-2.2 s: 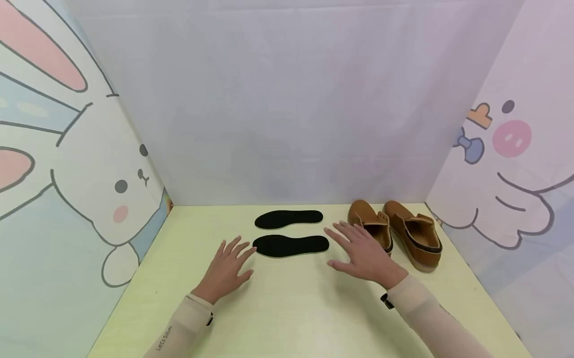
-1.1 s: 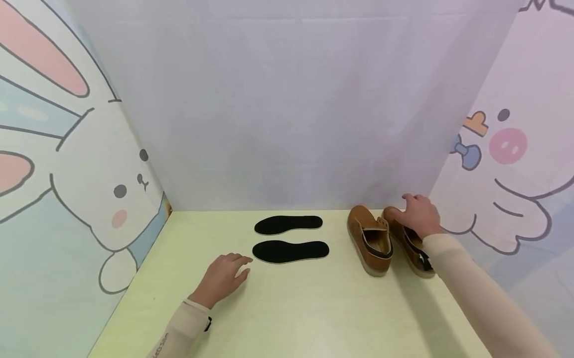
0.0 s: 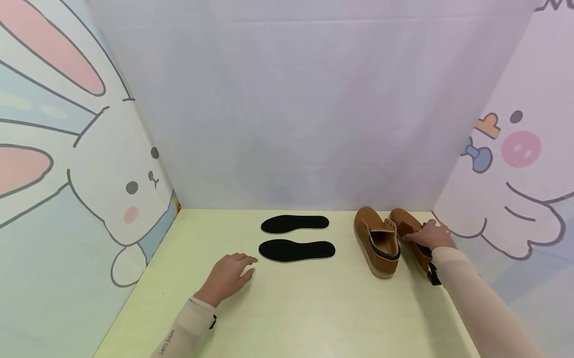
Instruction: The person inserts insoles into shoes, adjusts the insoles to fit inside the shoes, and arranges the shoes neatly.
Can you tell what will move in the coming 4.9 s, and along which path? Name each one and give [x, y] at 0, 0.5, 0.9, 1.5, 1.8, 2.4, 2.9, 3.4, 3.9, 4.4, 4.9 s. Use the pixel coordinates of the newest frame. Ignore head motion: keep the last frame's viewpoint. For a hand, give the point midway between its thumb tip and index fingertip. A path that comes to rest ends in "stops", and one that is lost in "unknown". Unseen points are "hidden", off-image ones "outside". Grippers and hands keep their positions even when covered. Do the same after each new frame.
brown leather shoe: [414, 242] [413, 241] [417, 231] [404, 208] [378, 208] [326, 227] [306, 256] [305, 278] [304, 275] [303, 271] [305, 270]
left hand: [254, 270] [255, 269] [257, 268] [255, 268] [254, 269] [253, 269] [247, 261] [247, 259] [251, 260] [265, 261] [316, 260]
right hand: [425, 236] [425, 235] [428, 229] [411, 202] [384, 202] [330, 225] [308, 255] [305, 277] [303, 275] [305, 266] [317, 271]

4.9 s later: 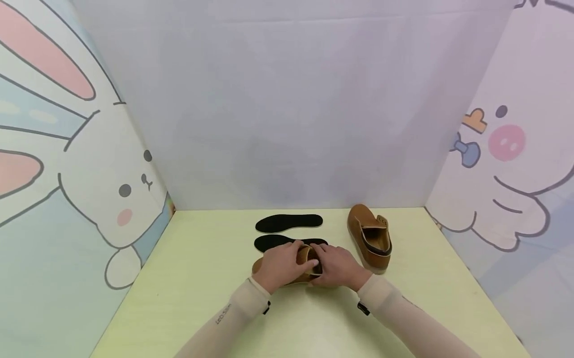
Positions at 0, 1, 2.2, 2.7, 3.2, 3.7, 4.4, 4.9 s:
black insole: [289, 222] [289, 222] [289, 222] [289, 222] [289, 222] [280, 220] [296, 221] [302, 221]
left hand: [308, 258] [279, 250] [287, 267] [283, 273] [278, 272] [280, 279] stops
right hand: [311, 268] [312, 269] [311, 270] [305, 271] [302, 269] [295, 222] [317, 232] [313, 229]

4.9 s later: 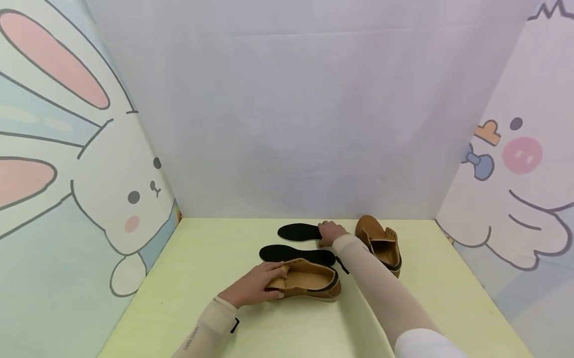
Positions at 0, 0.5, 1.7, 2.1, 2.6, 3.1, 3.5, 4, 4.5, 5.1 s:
black insole: [309, 232] [310, 233] [312, 231] [313, 231] [320, 237] [323, 259] [320, 267] [313, 272] [308, 273] [304, 275]
right hand: [319, 239] [317, 241] [318, 235] [322, 238] [341, 243] [345, 260] [344, 266] [336, 274] [326, 276] [319, 278]

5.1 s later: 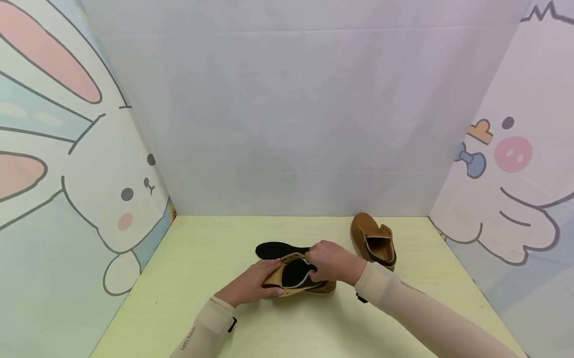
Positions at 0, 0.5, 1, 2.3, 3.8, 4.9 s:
black insole: [300, 271] [295, 273] [292, 275] [290, 276] [291, 276] [297, 277]
right hand: [316, 275] [305, 279] [299, 281] [296, 289] [301, 289] [321, 289]

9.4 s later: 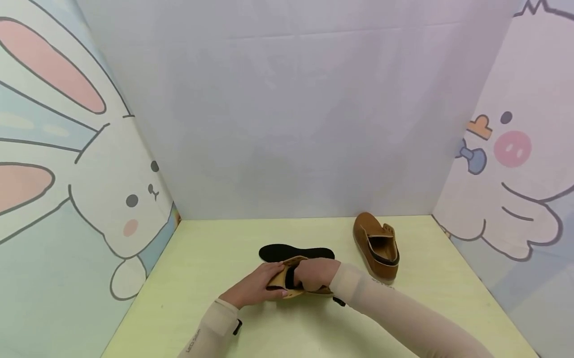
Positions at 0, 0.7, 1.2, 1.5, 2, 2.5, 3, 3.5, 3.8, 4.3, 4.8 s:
black insole: [291, 278] [303, 279] [303, 279] [303, 279] [303, 279] [303, 279] [303, 279] hidden hidden hidden hidden
left hand: [285, 283] [285, 283] [279, 272] [277, 275] [288, 283] stops
right hand: [301, 295] [301, 262] [309, 261] [307, 262] [306, 262] [303, 256] [298, 276] [307, 277] [308, 279] [309, 277] [303, 273]

